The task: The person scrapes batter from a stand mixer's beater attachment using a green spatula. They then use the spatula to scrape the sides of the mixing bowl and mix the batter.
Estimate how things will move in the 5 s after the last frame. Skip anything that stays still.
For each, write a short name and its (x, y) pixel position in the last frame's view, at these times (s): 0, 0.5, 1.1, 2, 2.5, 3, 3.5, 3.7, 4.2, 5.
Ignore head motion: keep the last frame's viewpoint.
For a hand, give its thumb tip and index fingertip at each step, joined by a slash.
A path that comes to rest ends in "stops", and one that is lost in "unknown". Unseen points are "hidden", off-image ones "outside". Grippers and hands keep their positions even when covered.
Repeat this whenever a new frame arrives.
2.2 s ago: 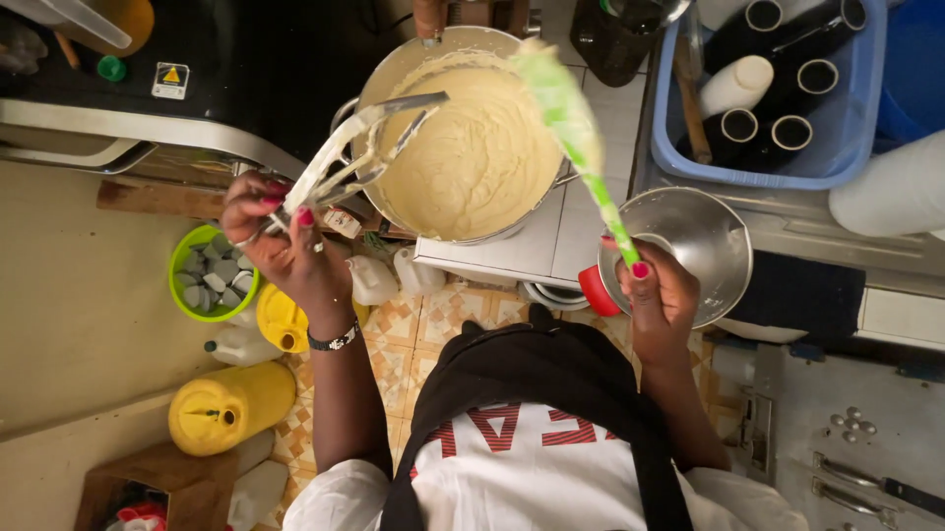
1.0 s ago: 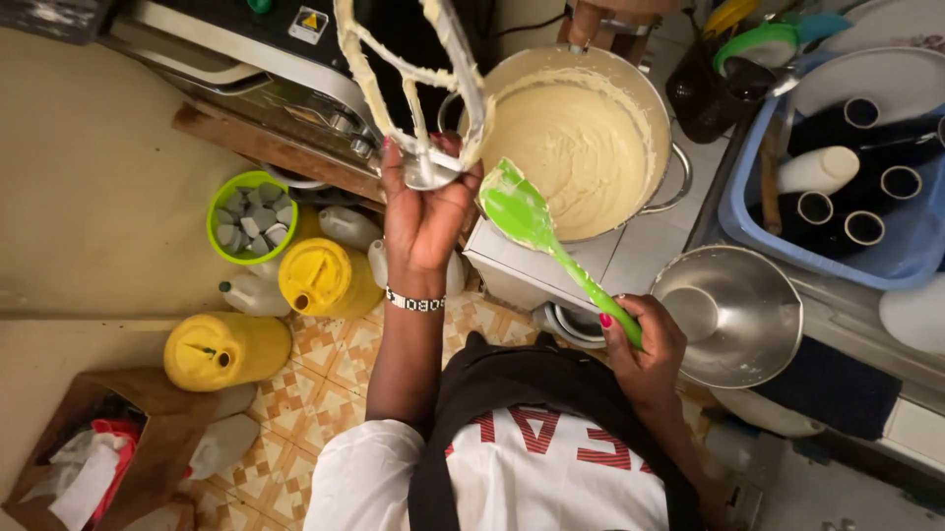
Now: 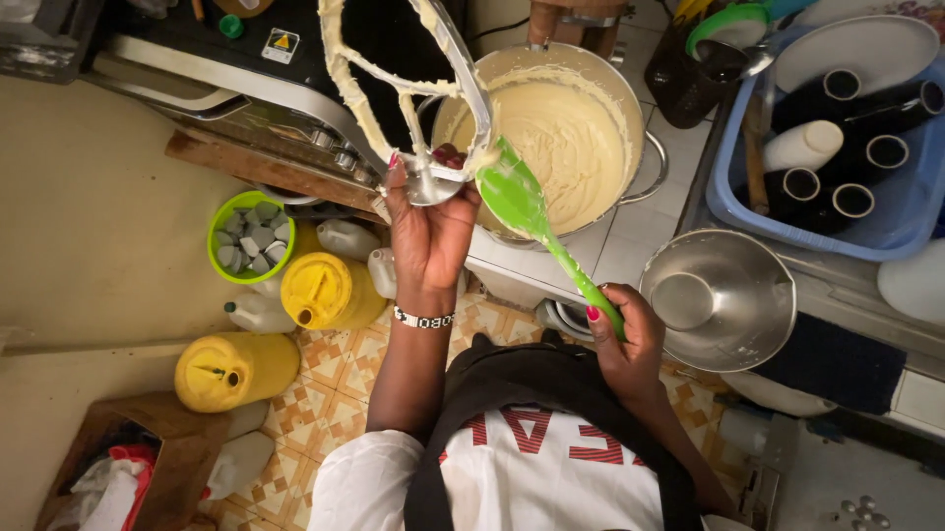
metal flat beater attachment: (405, 89) (422, 105) (430, 110) (449, 101) (418, 96) (470, 95) (512, 109) (470, 89) (394, 79) (376, 85)
green silicone spatula: (549, 239) (593, 186) (573, 201) (559, 216) (573, 199) (536, 221) (550, 211) (556, 213) (556, 240) (544, 234)
left hand: (395, 163)/(422, 149) (374, 172)/(387, 156) (371, 172)/(353, 173) (391, 173)/(401, 163) (376, 170)/(366, 161) (427, 158)/(390, 169) (472, 179)/(428, 191) (416, 161)/(384, 170) (376, 161)/(395, 149) (379, 189)/(379, 166)
right hand: (599, 309)/(598, 297) (651, 289)/(631, 274) (625, 269)/(625, 259) (623, 280)/(613, 266) (625, 280)/(612, 269) (593, 299)/(567, 296) (594, 289)/(568, 287) (607, 294)/(584, 289) (597, 310)/(592, 297) (584, 306)/(581, 294)

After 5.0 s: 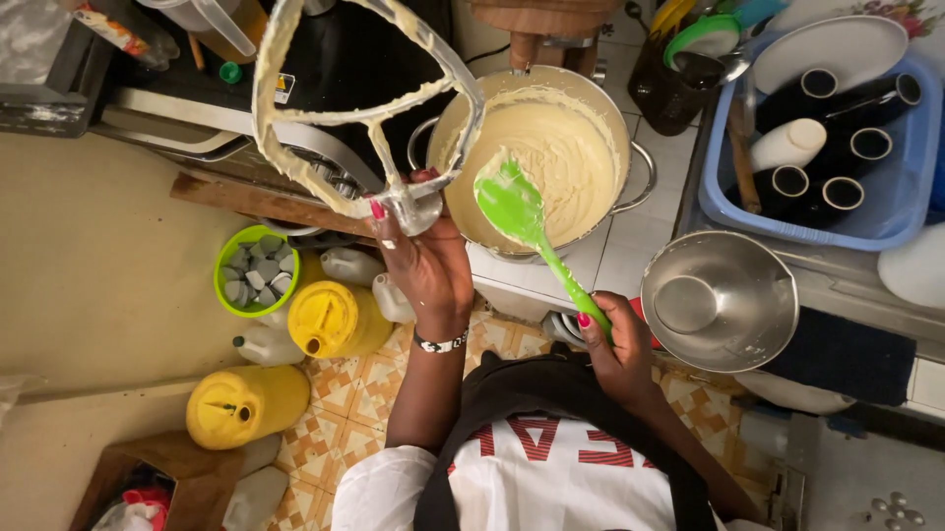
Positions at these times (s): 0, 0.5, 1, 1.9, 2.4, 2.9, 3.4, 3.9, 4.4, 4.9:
metal flat beater attachment: (372, 118) (438, 112) (477, 112) (470, 123) (483, 157) (483, 155) (480, 151) (485, 159) (507, 153) (509, 171)
green silicone spatula: (543, 246) (593, 202) (526, 252) (574, 224) (582, 201) (598, 190) (585, 195) (581, 196) (546, 173) (606, 189)
left hand: (381, 215)/(380, 193) (414, 209)/(380, 201) (430, 207)/(395, 208) (414, 205)/(386, 203) (446, 232)/(399, 234) (444, 219)/(394, 215) (449, 210)/(403, 200) (452, 209)/(414, 173) (436, 194)/(411, 141) (455, 162)/(414, 114)
right hand: (588, 314)/(585, 303) (613, 299)/(599, 285) (588, 307)/(566, 302) (606, 298)/(594, 285) (605, 284)/(593, 269) (617, 264)/(618, 249) (611, 266)/(618, 252) (612, 268)/(622, 253) (596, 244)/(602, 228) (624, 282)/(607, 264)

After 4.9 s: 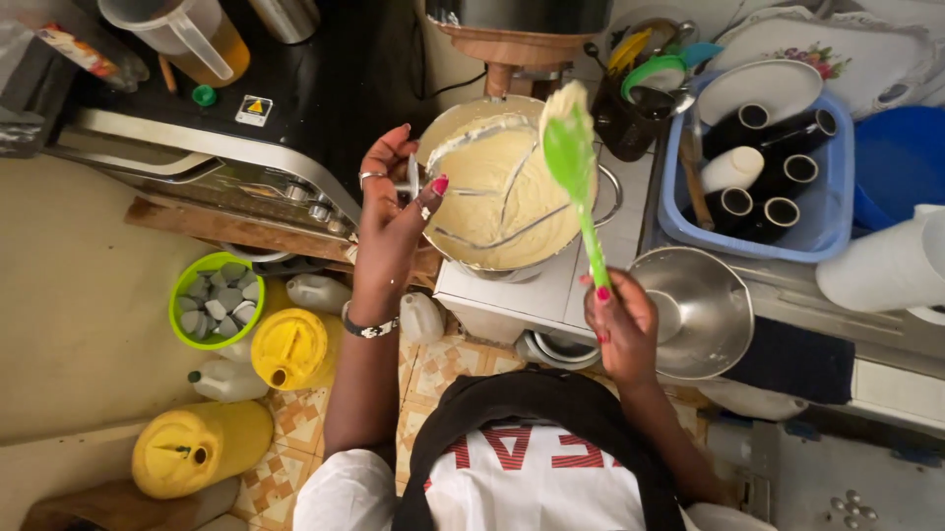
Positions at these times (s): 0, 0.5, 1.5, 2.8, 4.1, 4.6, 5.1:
metal flat beater attachment: (495, 189) (497, 151) (508, 151) (430, 150) (449, 209) (468, 210) (435, 193)
green silicone spatula: (583, 207) (524, 241) (493, 238) (576, 219) (614, 267) (575, 225) (627, 225)
left hand: (444, 181)/(403, 135) (452, 200)/(389, 154) (438, 212)/(386, 168) (378, 202)/(330, 188) (449, 292)/(469, 293) (442, 287)/(475, 299) (431, 266)/(435, 273)
right hand: (603, 294)/(586, 277) (577, 308)/(569, 282) (550, 311)/(522, 294) (622, 286)/(613, 253) (691, 327)/(679, 296) (644, 287)/(632, 255) (668, 308)/(678, 283)

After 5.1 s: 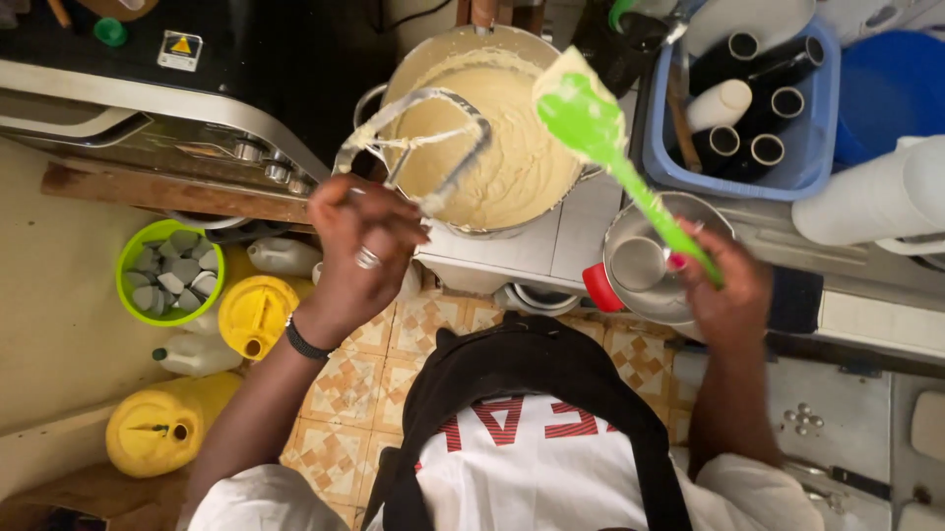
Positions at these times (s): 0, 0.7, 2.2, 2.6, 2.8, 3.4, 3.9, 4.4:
metal flat beater attachment: (416, 148) (442, 158) (454, 138) (457, 141) (460, 145) (478, 158) (473, 161) (358, 131)
green silicone spatula: (625, 173) (551, 169) (567, 173) (572, 171) (572, 173) (564, 183) (612, 176) (557, 162)
left hand: (418, 233)/(422, 240) (428, 202)/(382, 212) (419, 210)/(353, 221) (428, 219)/(358, 223) (426, 219)/(356, 219) (442, 218)/(375, 205) (426, 218)/(368, 201) (330, 209)/(265, 218)
right hand: (668, 261)/(677, 234) (597, 247)/(597, 238) (598, 258)/(566, 252) (601, 259)/(572, 247) (601, 261)/(573, 246) (600, 262)/(568, 250) (638, 263)/(595, 251) (613, 240)/(594, 225)

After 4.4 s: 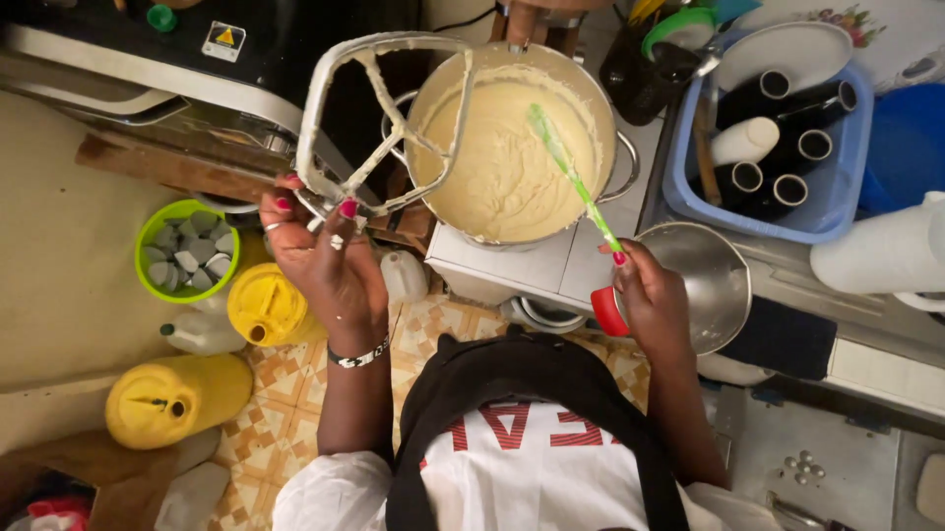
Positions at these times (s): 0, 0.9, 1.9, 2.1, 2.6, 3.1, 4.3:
metal flat beater attachment: (387, 133) (483, 244) (673, 294) stops
green silicone spatula: (577, 181) (668, 215) (903, 374) (838, 300) (528, 132) (575, 103) (495, 140)
left hand: (352, 206)/(289, 207) (447, 283)/(393, 265) (625, 348)/(652, 308) (520, 336)/(536, 316) (361, 334)/(362, 305) (280, 320)/(275, 303) (329, 252)/(323, 230)
right hand: (626, 265)/(608, 248) (721, 291)/(689, 288) (883, 421)/(830, 406) (830, 374)/(805, 363) (624, 157)/(572, 119) (635, 112)/(640, 137) (555, 183)/(536, 157)

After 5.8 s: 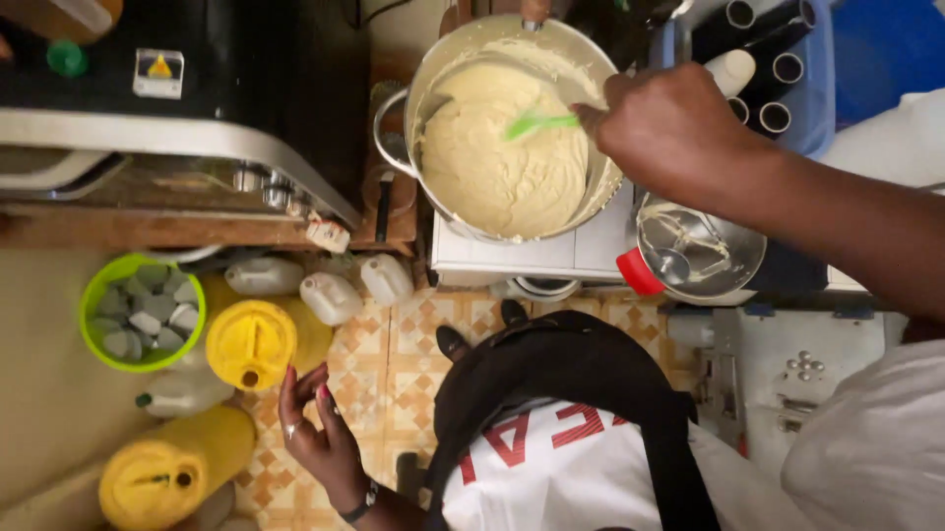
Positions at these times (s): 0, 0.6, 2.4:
green silicone spatula: (546, 122) (548, 62) (586, 183)
left hand: (319, 386)/(288, 367) (324, 393)/(296, 369) (345, 280)/(330, 253)
right hand: (635, 114)/(588, 109) (611, 54)/(623, 62) (630, 170)/(681, 229)

